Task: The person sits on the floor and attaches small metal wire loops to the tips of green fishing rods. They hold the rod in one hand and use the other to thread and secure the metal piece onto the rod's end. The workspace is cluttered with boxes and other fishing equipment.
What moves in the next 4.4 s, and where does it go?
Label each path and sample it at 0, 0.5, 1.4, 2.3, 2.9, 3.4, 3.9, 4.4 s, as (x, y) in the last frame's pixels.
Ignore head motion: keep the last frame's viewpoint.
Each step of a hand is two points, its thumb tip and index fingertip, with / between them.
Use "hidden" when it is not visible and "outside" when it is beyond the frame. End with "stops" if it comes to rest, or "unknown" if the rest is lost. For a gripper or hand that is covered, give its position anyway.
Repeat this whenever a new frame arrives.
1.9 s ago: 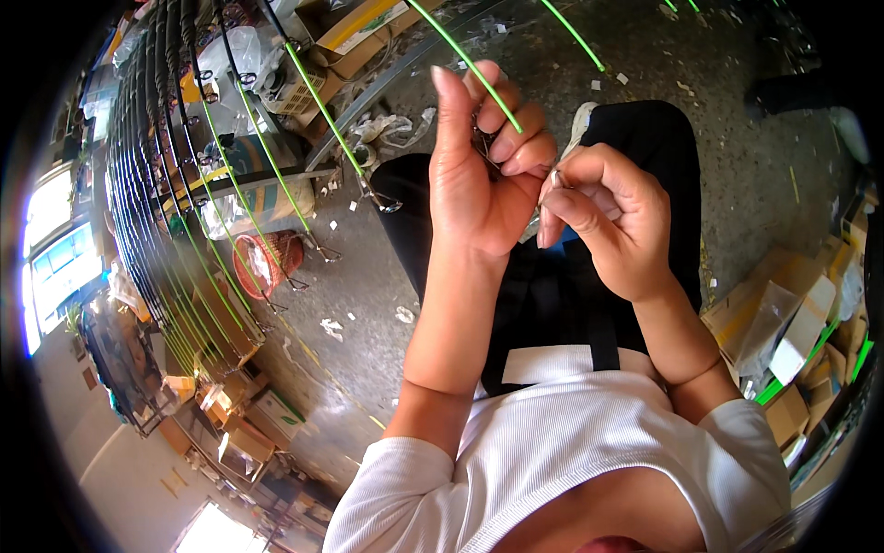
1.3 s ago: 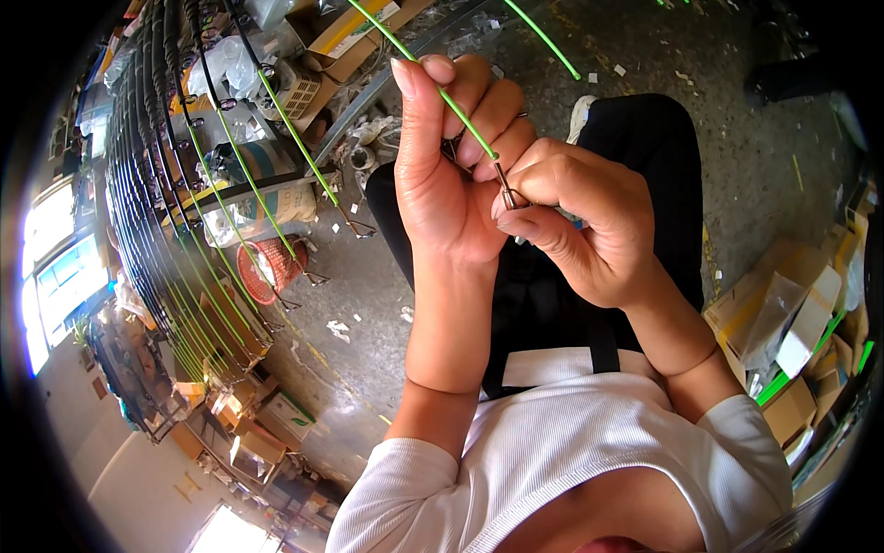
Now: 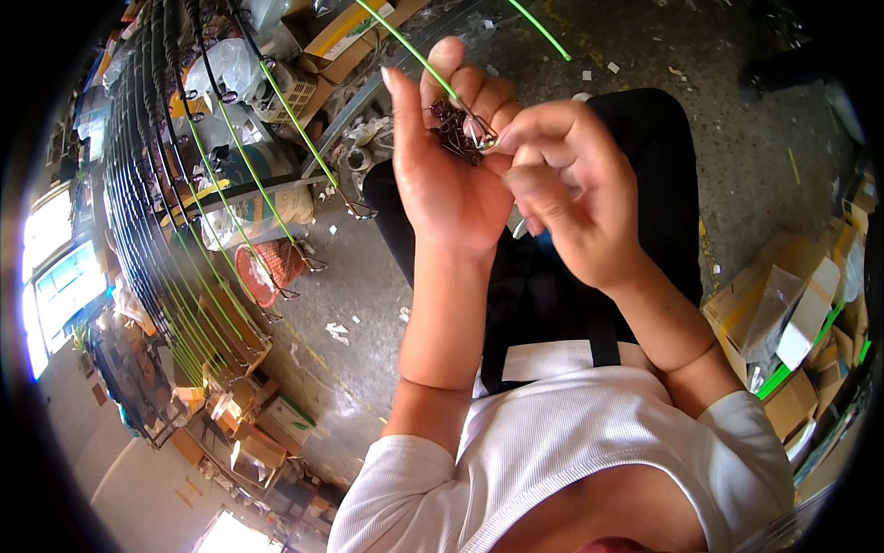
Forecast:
bunch of small metal tip guides: (457, 131) (506, 136) (524, 139) (530, 141) (509, 78) (512, 72) (520, 88) (541, 85)
green-tipped fishing rod: (394, 30) (373, 21) stops
green-tipped fishing rod: (536, 25) (536, 25) (536, 25) (536, 25) (482, 3) (491, 6) outside outside
metal loop tip guide: hidden hidden (526, 172) (580, 136) (560, 124) (556, 118) (548, 98) (523, 79)
left hand: (384, 80)/(454, 53) (446, 110)/(497, 79) (486, 110)/(512, 95) (558, 112)/(574, 119) (433, 7)/(497, 7) outside (478, 11)/(519, 26) (460, 49)/(542, 23)
right hand: (491, 178)/(506, 145) (516, 179)/(511, 151) (534, 185)/(531, 169) (598, 151)/(595, 134) (566, 143)/(574, 123) (561, 137)/(573, 119) (570, 99)/(567, 109) (553, 154)/(552, 124)

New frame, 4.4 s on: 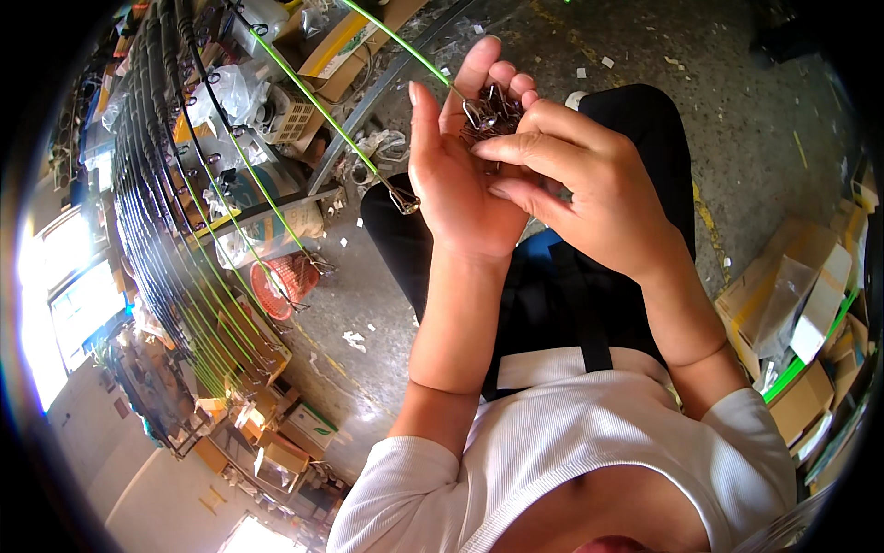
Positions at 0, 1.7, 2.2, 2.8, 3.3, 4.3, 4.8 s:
bunch of small metal tip guides: (493, 115) hidden (491, 35) (499, 39) stops
metal loop tip guide: hidden (563, 97) (567, 63) (572, 79) (580, 93) stops
left hand: (409, 91)/(488, 49) (512, 55)/(545, 71) outside outside outside outside outside
right hand: (508, 185)/(502, 157) (571, 109)/(568, 125) (576, 70)/(569, 83) (570, 90)/(574, 91) (589, 101)/(582, 108) (578, 110)/(581, 109) (588, 94)/(585, 106)

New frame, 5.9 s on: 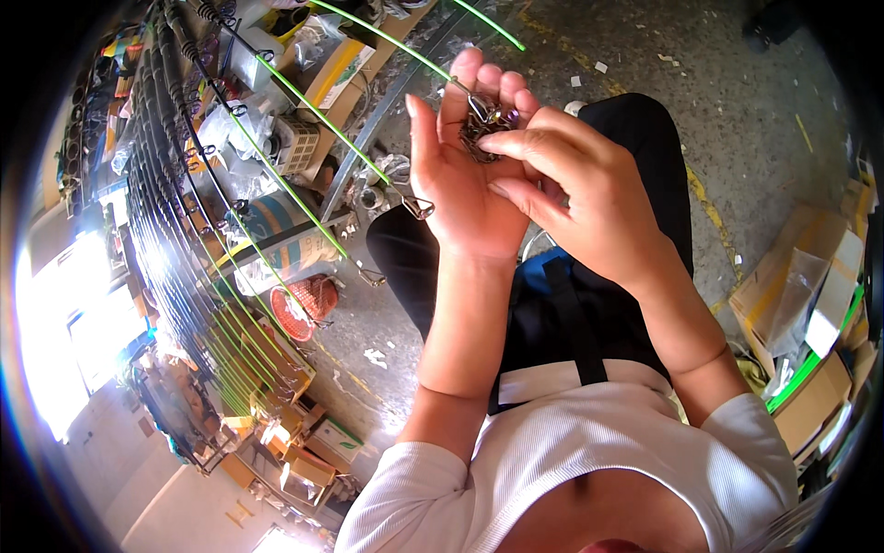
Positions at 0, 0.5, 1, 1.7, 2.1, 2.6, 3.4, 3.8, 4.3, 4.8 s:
bunch of small metal tip guides: (488, 130) (517, 150) (541, 127) (536, 109) (532, 94) hidden hidden hidden hidden hidden
green-tipped fishing rod: (489, 22) (489, 22) (489, 22) (489, 22) (442, 16) outside (467, 3) (454, 7) outside (462, 2)
metal loop tip guide: hidden hidden (558, 128) (605, 133) (598, 119) (568, 105) (578, 107) (561, 104) (593, 118) (583, 117)
left hand: (415, 104)/(469, 56) (484, 121)/(511, 120) (510, 97)/(528, 91) (570, 122)/(591, 127) (458, 55)/(519, 37) (419, 2)/outside (409, 4)/outside (417, 4)/outside outside outside
right hand: (512, 177)/(508, 148) (527, 187)/(535, 171) (558, 138)/(564, 125) (616, 145)/(617, 156) (601, 140)/(605, 129) (561, 107)/(580, 96) (563, 112)/(582, 96) (564, 98)/(572, 88) (583, 134)/(593, 98) (570, 132)/(582, 98)

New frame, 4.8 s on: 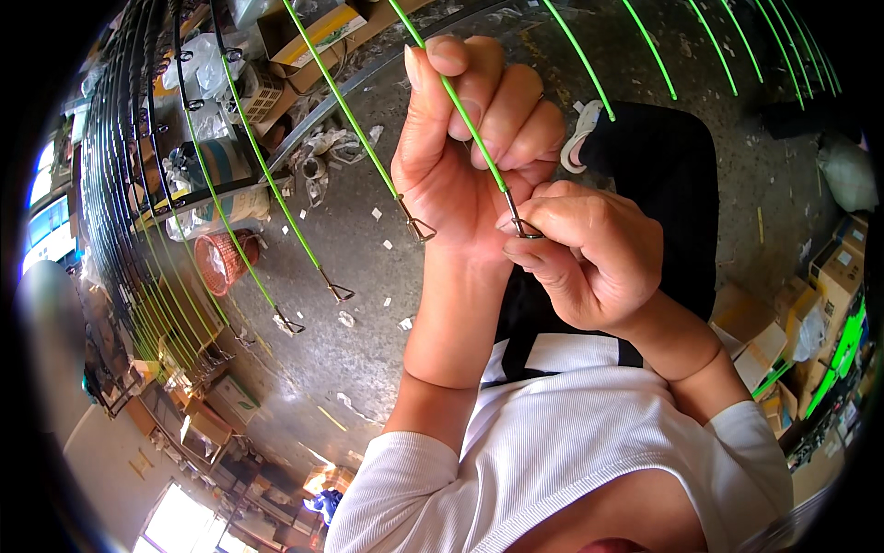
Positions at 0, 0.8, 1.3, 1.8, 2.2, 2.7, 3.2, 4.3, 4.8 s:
bunch of small metal tip guides: hidden hidden (475, 158) (516, 151) (542, 162) (533, 169) (549, 98) (554, 106) (559, 123)
green-tipped fishing rod: (446, 84) (442, 92) (445, 66) (414, 55) stops
green-tipped fishing rod: (583, 58) (583, 58) (583, 58) (583, 58) (583, 58) (583, 58) (564, 39) (561, 44) (551, 36)
metal loop tip guide: (522, 227) (521, 233) (508, 164) (458, 160) stops
metal loop tip guide: hidden hidden hidden hidden (528, 201) (553, 189) (598, 165) (596, 173) (581, 143)
left hand: (401, 60)/(432, 60) (402, 71)/(441, 84) (409, 75)/(469, 79) (439, 117)/(506, 81) (494, 132)/(541, 123) (504, 108)/(536, 101) (492, 10)/(554, 20) (499, 19)/(566, 29) (527, 44)/(573, 72)
right hand: (499, 253)/(524, 224) (504, 250)/(524, 227) (515, 184)/(508, 169) (527, 206)/(522, 174) (548, 207)/(553, 198) (570, 203)/(574, 191) (583, 198)/(613, 173) (594, 197)/(619, 170) (584, 164)/(603, 151)

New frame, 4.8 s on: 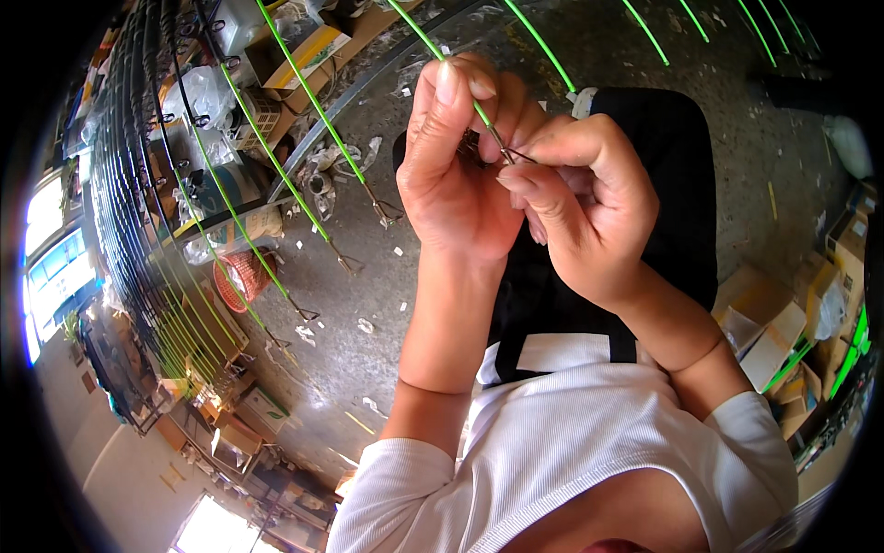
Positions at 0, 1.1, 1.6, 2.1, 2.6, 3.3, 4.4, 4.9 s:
bunch of small metal tip guides: (471, 142) (529, 151) (541, 145) (521, 90) (527, 72) (533, 73) (531, 86) (579, 123)
green-tipped fishing rod: (442, 59) (387, 27) stops
green-tipped fishing rod: (543, 44) (543, 44) (543, 44) (510, 23) (534, 19) (542, 17) (488, 2) outside
metal loop tip guide: (510, 153) (482, 130) stops
metal loop tip guide: hidden (525, 192) (548, 186) (586, 162) (574, 155) (586, 155) (553, 105) (553, 105)
left hand: (426, 72)/(479, 87) (478, 120)/(531, 100) (488, 109)/(529, 104) (436, 32)/(505, 29) (441, 5)/outside (454, 4)/(514, 1) (436, 39)/(516, 6) (533, 81)/(582, 62)
right hand: (507, 177)/(530, 159) (545, 208)/(544, 184) (556, 196)/(556, 169) (583, 182)/(593, 159) (554, 182)/(594, 151) (562, 178)/(603, 149) (586, 135)/(594, 121) (582, 168)/(591, 145)

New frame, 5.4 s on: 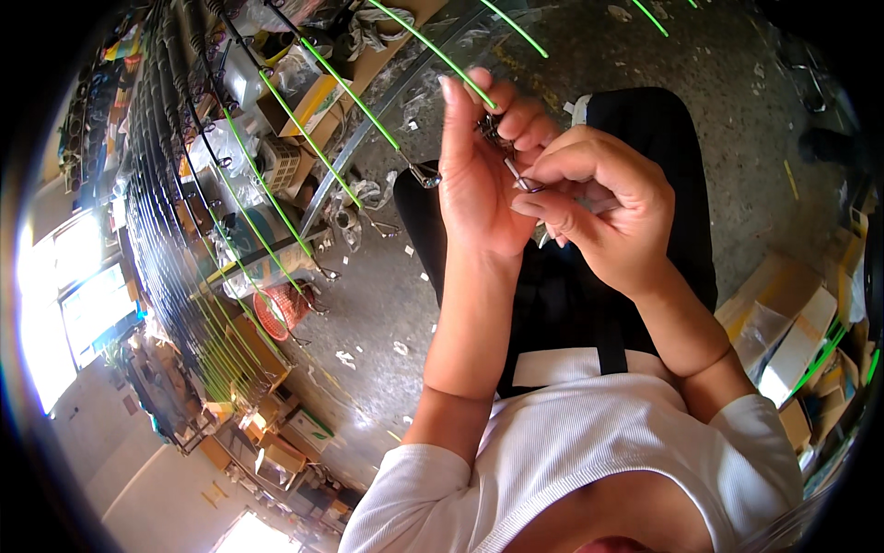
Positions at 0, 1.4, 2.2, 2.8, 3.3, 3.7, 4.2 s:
bunch of small metal tip guides: (492, 131) (464, 98) (498, 112) (530, 127) (515, 67) (500, 49) (500, 51)
green-tipped fishing rod: (435, 50) (428, 57) (403, 42) stops
green-tipped fishing rod: (515, 26) (515, 26) (515, 26) (515, 26) (479, 12) (477, 17) (477, 20)
metal loop tip guide: (525, 182) (519, 159) (483, 121) stops
metal loop tip guide: hidden hidden hidden (544, 165) (589, 121) (565, 106) (566, 107)
left hand: (433, 86)/(478, 79) (386, 55)/(404, 33) (406, 93)/(475, 47) (487, 84)/(516, 84) (431, 26)/(485, 14) (419, 7)/outside (422, 9)/outside
right hand: (524, 195)/(538, 180) (509, 176)/(527, 158) (527, 168)/(521, 145) (567, 167)/(566, 161) (589, 145)/(603, 118) (569, 131)/(588, 102) (568, 131)/(591, 104)

